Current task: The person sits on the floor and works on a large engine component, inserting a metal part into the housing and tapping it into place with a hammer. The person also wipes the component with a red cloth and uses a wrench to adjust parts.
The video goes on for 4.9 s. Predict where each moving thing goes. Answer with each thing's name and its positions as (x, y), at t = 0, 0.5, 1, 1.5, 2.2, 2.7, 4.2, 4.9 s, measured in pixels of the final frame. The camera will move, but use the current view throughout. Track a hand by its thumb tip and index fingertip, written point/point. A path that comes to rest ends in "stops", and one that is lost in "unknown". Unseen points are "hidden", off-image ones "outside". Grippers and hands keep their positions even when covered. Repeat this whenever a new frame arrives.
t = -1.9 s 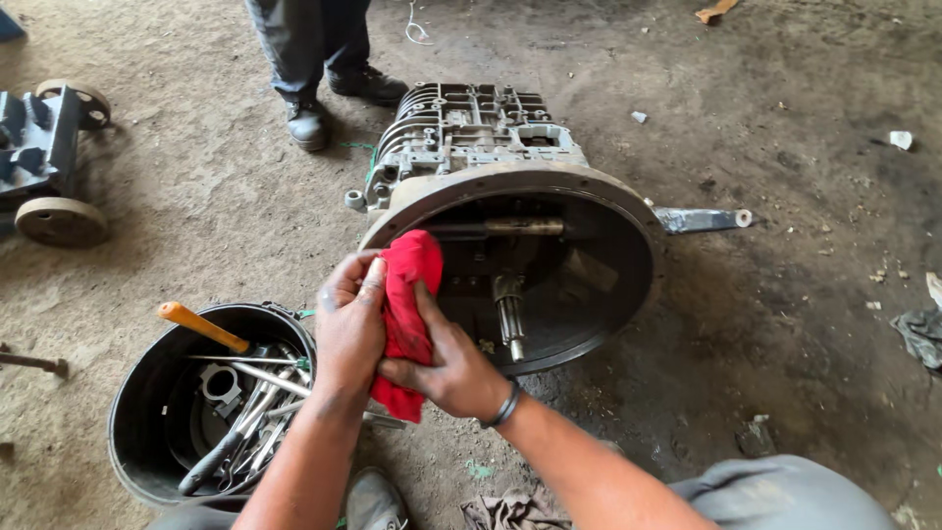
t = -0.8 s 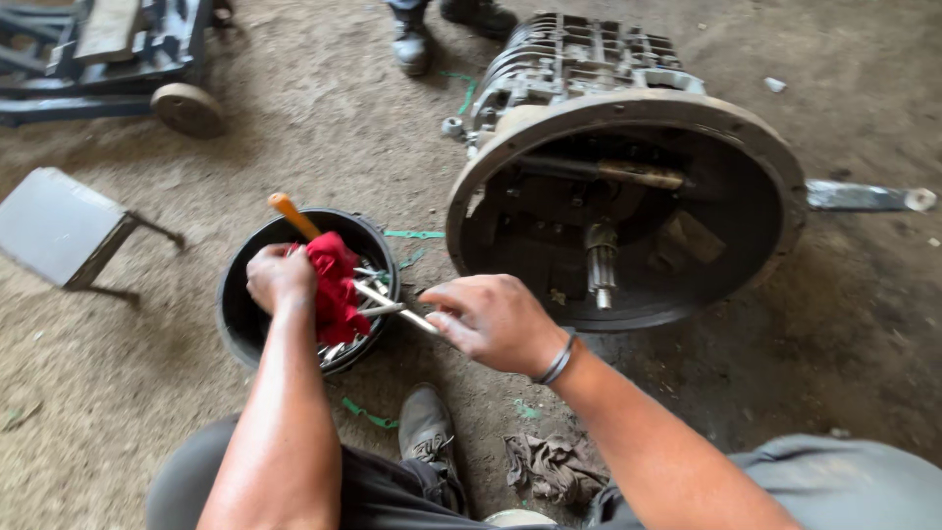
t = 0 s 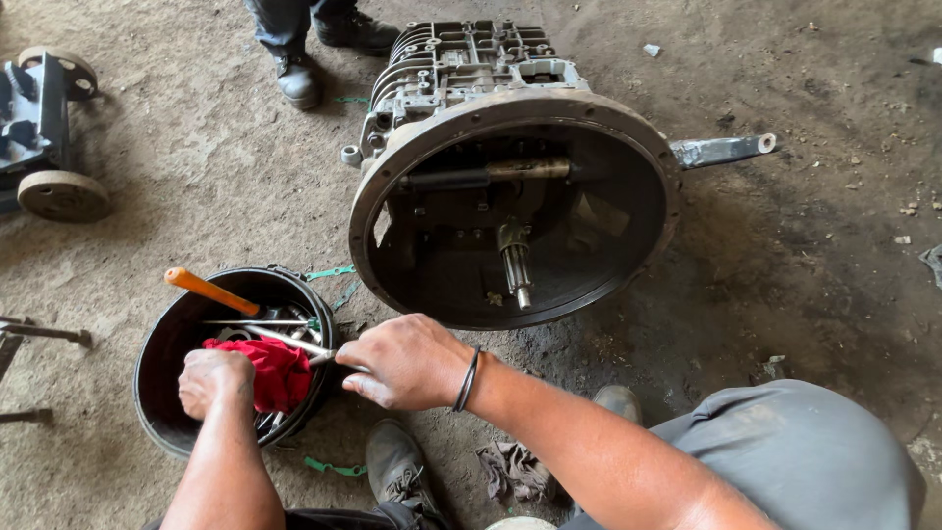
red cloth: (274, 372) (266, 380) (262, 365) (274, 365) (246, 361) stops
left hand: (219, 358)/(213, 369) (190, 341)/(189, 350) (209, 356)/(200, 360) (218, 325)/(216, 332) (451, 267)/(454, 230) (469, 236)/(468, 235) (473, 230)/(470, 227) (488, 240)/(486, 234)
right hand: (349, 389)/(349, 368) (354, 390)/(356, 370) (363, 374)/(362, 349) (371, 371)/(370, 345) (462, 272)/(448, 245) (481, 239)/(478, 226) (514, 171)/(509, 161) (524, 183)/(510, 165)

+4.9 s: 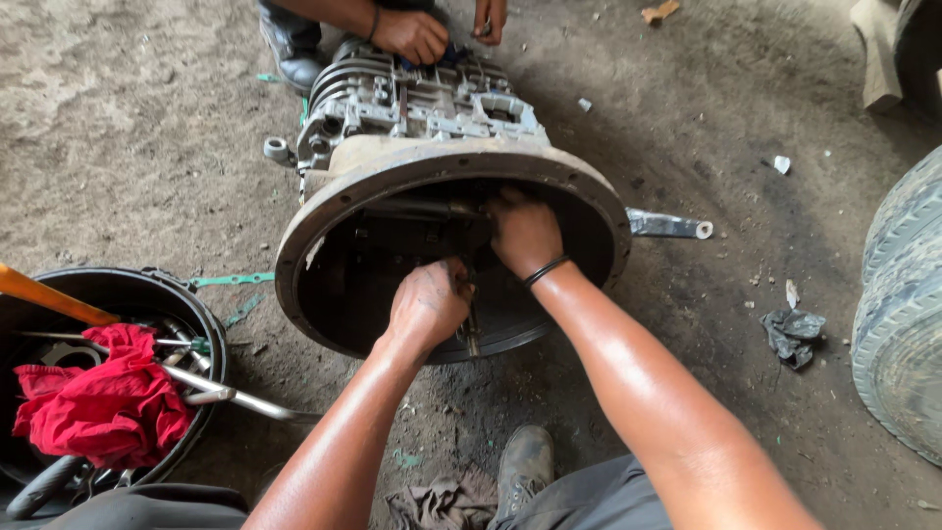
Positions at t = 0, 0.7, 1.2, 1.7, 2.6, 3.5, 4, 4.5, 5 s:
hammer with orange handle: (62, 305) (62, 305) (62, 305) (62, 305) (62, 305) (62, 305) (95, 339) (122, 367) outside
left hand: (466, 283)/(461, 276) (463, 282)/(454, 276) (454, 285)/(447, 280) (446, 283)/(437, 275) (452, 286)/(446, 278) (50, 176)/(13, 187) unknown
right hand: (500, 228)/(488, 207) (500, 210)/(492, 237) (493, 208)/(491, 237) (485, 208)/(485, 232) (492, 210)/(491, 232) (469, 205)/(479, 216) (534, 176)/(551, 147) (402, 339)/(398, 332) (386, 421)/(395, 401)

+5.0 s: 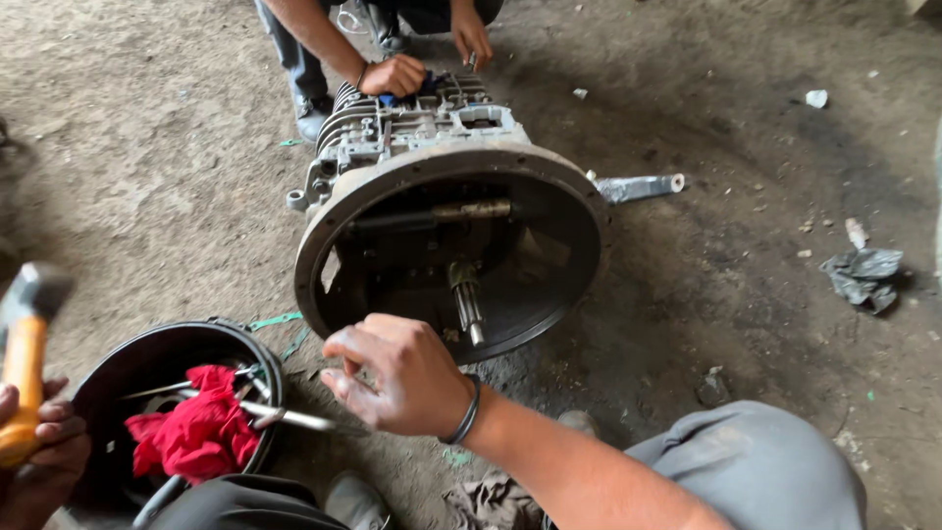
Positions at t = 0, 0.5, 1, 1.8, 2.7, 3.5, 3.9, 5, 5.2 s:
hammer with orange handle: (25, 353) (449, 273) (491, 252) (489, 242) (498, 237) (488, 234) (482, 249) stops
metal cross shaft with lever arm: (473, 211) (473, 211) (473, 211) (446, 206) (458, 208) (453, 209) stops
left hand: (9, 406)/(62, 385) (431, 411)/(418, 339) (422, 310)/(406, 285) (392, 282)/(381, 239) (395, 277)/(382, 253) (394, 278)/(383, 261) stops
right hand: (330, 377)/(339, 361) (467, 272)/(412, 254) (481, 268)/(494, 263) (470, 245)/(482, 249) (480, 237)/(492, 236) (479, 246)/(487, 245) (475, 259)/(484, 257) (477, 254)/(486, 260) (471, 250)/(479, 251)

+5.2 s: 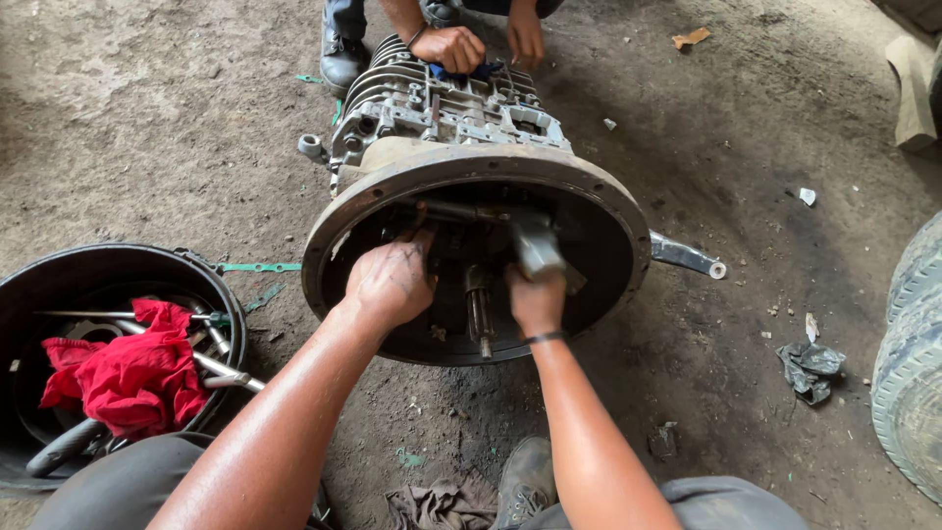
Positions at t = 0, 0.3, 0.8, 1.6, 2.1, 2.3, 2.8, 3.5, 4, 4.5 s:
hammer with orange handle: (534, 268) (533, 261) (530, 267) (548, 284) (526, 268) (534, 267) (531, 274) (519, 282) (533, 283) (517, 271)
metal cross shaft with lever arm: (500, 213) (506, 214) (511, 216) (525, 220) (533, 221) (529, 217) (520, 215) stops
left hand: (430, 276)/(424, 247) (432, 276)/(422, 251) (432, 275)/(429, 233) (433, 281)/(430, 228) (438, 283)/(435, 232) (437, 283)/(434, 233) (436, 280)/(427, 254) (434, 281)/(428, 242) (433, 282)/(430, 238) (435, 280)/(432, 233)
right hand: (512, 263)/(519, 266) (510, 260)/(518, 268) (509, 271)/(521, 269) (521, 283)/(532, 279) (512, 269)/(525, 268) (516, 266)/(526, 265) (515, 273)/(524, 268) stops

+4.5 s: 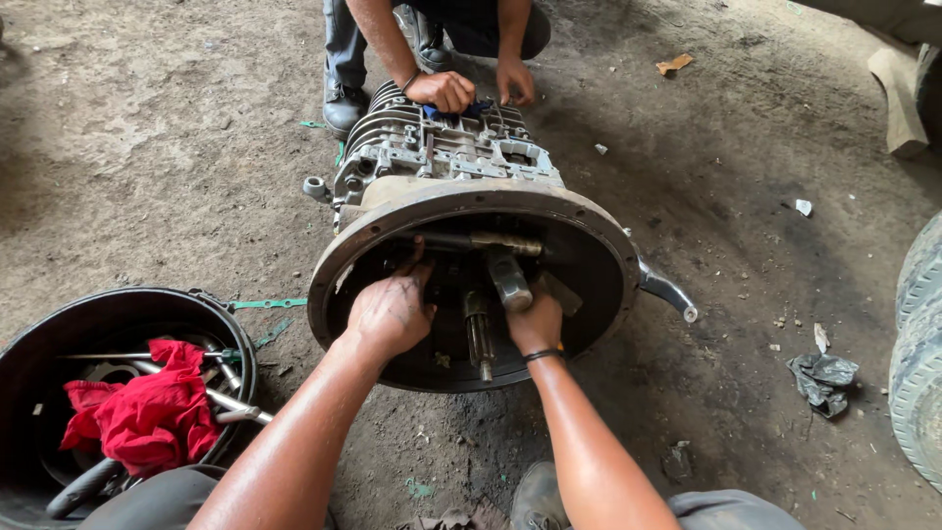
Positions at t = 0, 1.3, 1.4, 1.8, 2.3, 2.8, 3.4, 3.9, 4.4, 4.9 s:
red cloth: (144, 411) (144, 411) (144, 411) (144, 411) (144, 411) (144, 411) (144, 411) (144, 411) (144, 411) (135, 390)
hammer with orange handle: (515, 291) (512, 298) (515, 306) (502, 306) (506, 304) (467, 333) (276, 474) (176, 418) (133, 423) (164, 456)
left hand: (433, 307)/(428, 262) (429, 306)/(424, 263) (429, 306)/(425, 261) (425, 307)/(425, 268) (425, 307)/(424, 276) (474, 358)/(467, 318) (377, 399)/(377, 401) (246, 361)/(237, 366) (215, 357)/(203, 364) (195, 378)/(154, 391)
right hand: (514, 296)/(520, 288) (514, 303)/(523, 291) (515, 304)/(524, 294) (505, 298)/(521, 298) (511, 303)/(519, 297) (458, 317)/(466, 306) (321, 386)/(321, 375) (304, 435)/(319, 398) (313, 408)/(319, 383) (336, 403)/(341, 379)

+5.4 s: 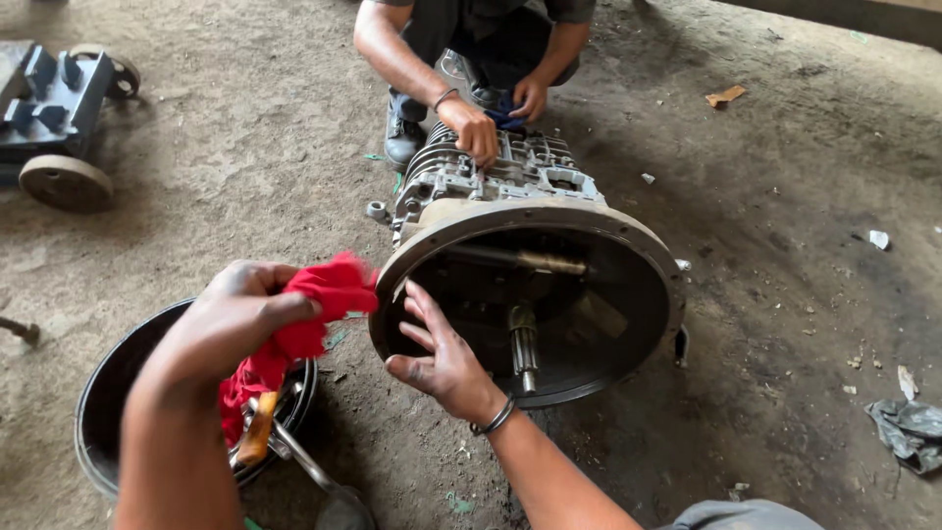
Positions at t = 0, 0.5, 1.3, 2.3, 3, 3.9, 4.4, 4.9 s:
red cloth: (302, 317) (374, 445) (388, 407) outside (427, 410) (354, 368) (476, 316) (505, 187)
left hand: (315, 309)/(323, 300) (322, 311)/(328, 319) (368, 358)/(369, 359) (379, 387)/(383, 389) (417, 431)/(424, 431) (369, 350)/(360, 337) (480, 358)/(477, 318) (453, 247)/(453, 237)
right hand: (392, 360)/(410, 287) (386, 427)/(361, 401) (372, 409)/(360, 394) outside (437, 378)/(433, 384) (373, 410)/(373, 354) (501, 270)/(492, 228) (521, 77)/(523, 80)

